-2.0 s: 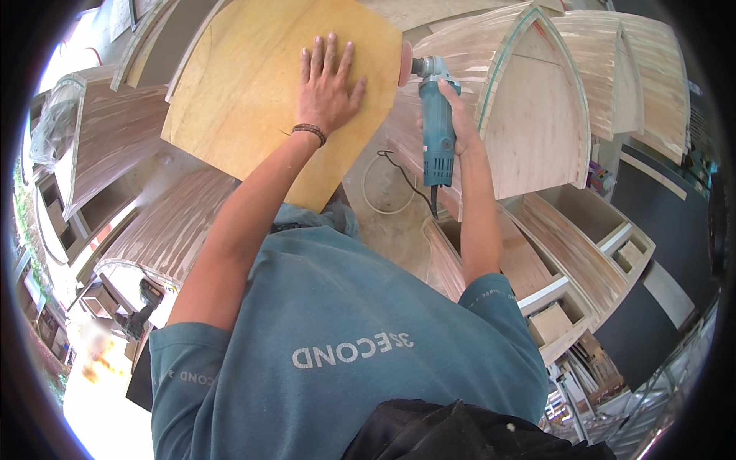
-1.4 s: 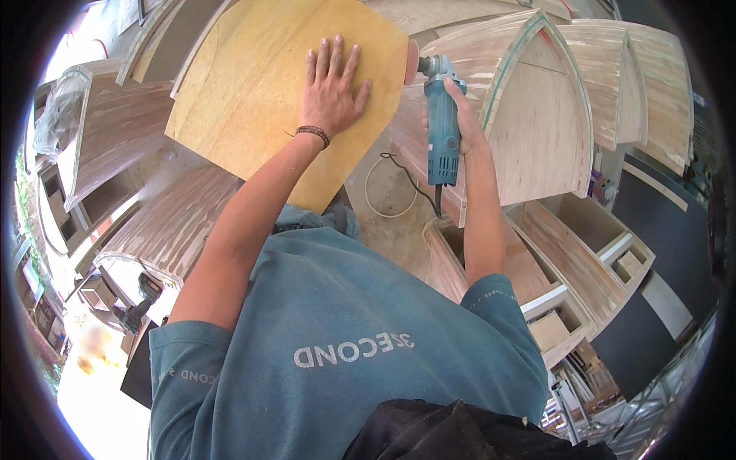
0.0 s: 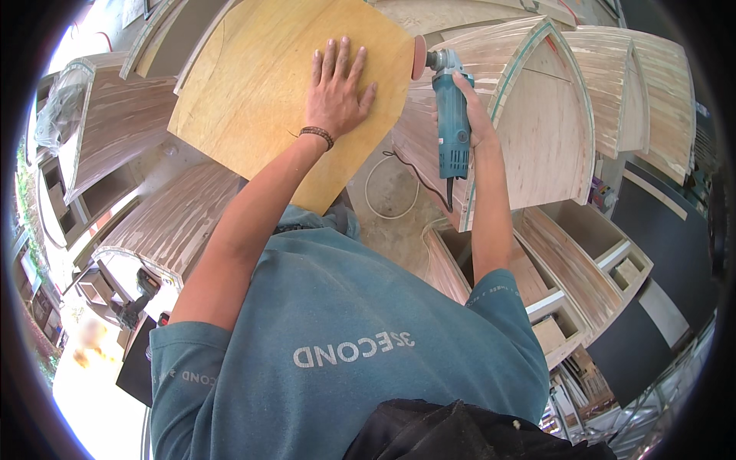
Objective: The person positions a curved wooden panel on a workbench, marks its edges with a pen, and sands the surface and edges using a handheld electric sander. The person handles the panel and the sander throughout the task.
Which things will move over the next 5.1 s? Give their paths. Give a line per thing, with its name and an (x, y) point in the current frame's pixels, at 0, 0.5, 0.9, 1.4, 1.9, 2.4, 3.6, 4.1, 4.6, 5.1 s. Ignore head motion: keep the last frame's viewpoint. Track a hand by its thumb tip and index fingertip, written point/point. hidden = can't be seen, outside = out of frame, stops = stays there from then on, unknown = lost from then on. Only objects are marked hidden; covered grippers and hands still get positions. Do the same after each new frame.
teal electric disc sander: (452, 116) (450, 117) (449, 119) (447, 123) (443, 134) (443, 140) (438, 156) (428, 173) (419, 180) (414, 183)
right hand: (457, 73)/(438, 91) (457, 73)/(438, 91) (455, 76)/(435, 93) (454, 81)/(434, 99) (451, 91)/(430, 107) (452, 97)/(431, 112) (447, 116)/(426, 129) (442, 135)/(419, 148) (436, 145)/(413, 154) (432, 149)/(411, 155)

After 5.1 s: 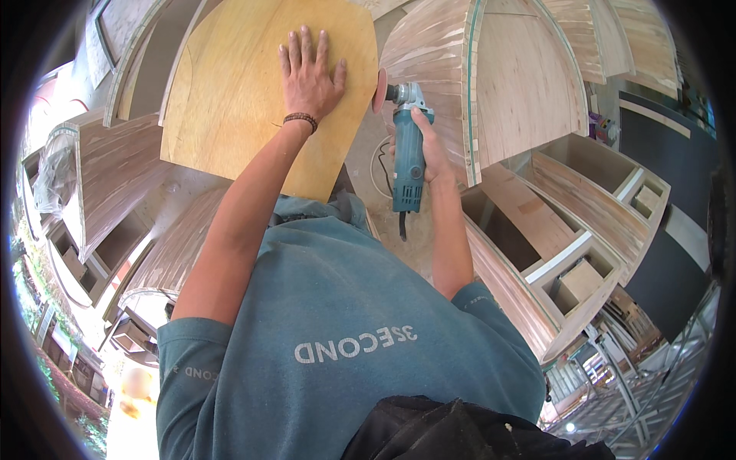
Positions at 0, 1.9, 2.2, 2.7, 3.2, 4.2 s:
teal electric disc sander: (408, 147) (433, 190) (420, 189) (398, 165) (394, 161) (393, 161)
right hand: (416, 109)/(398, 122) (459, 162)/(427, 163) (443, 159)/(414, 165) (416, 129)/(394, 140) (410, 124)/(388, 136) (409, 123)/(387, 136)

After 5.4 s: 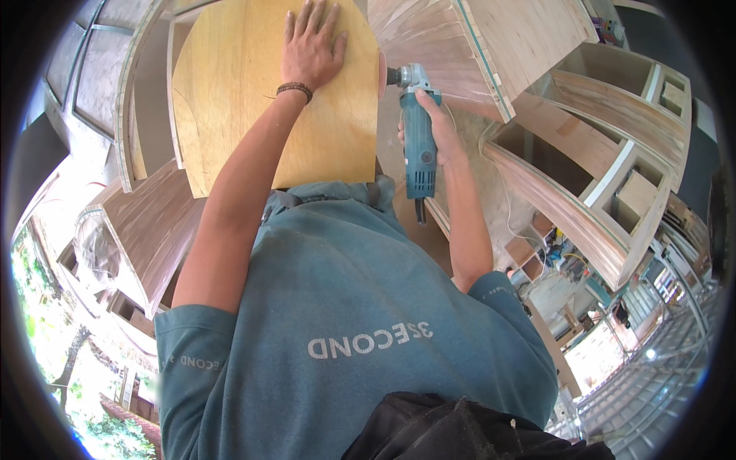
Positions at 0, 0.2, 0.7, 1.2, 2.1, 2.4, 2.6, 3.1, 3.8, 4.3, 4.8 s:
yellow plywood panel: (277, 92) (277, 92) (277, 92) (277, 92) (277, 92) (277, 92) (277, 92) (277, 92) (280, 78) (277, 68) (279, 109)
teal electric disc sander: (419, 131) (418, 135) (417, 146) (419, 161) (449, 153) (453, 159) (453, 165) (455, 164) (461, 164) (470, 187) (460, 197)
right hand: (420, 92)/(406, 111) (420, 96)/(405, 115) (419, 108)/(405, 127) (422, 122)/(406, 140) (472, 121)/(443, 129) (477, 127)/(448, 135) (478, 135)/(448, 142) (480, 134)/(450, 141) (490, 138)/(457, 145) (499, 160)/(467, 165) (492, 170)/(460, 174)

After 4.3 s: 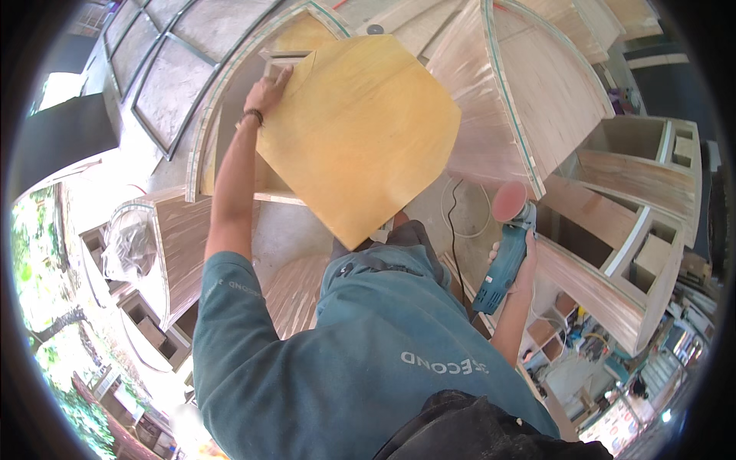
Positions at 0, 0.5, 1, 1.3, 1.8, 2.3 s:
yellow plywood panel: (357, 132) (355, 169) (364, 164) (360, 162) (350, 157) (359, 157)
teal electric disc sander: (508, 253) (500, 262) (497, 256) (498, 253) (497, 254) (495, 244)
left hand: (291, 69)/(280, 90) (371, 78)/(341, 84) (371, 83)/(343, 63) (341, 100)/(289, 89) (295, 90)/(272, 112) (378, 79)/(348, 83)
right hand: (533, 229)/(507, 234) (527, 239)/(501, 243) (523, 232)/(496, 236) (522, 230)/(496, 233) (520, 231)/(494, 234) (509, 215)/(488, 225)

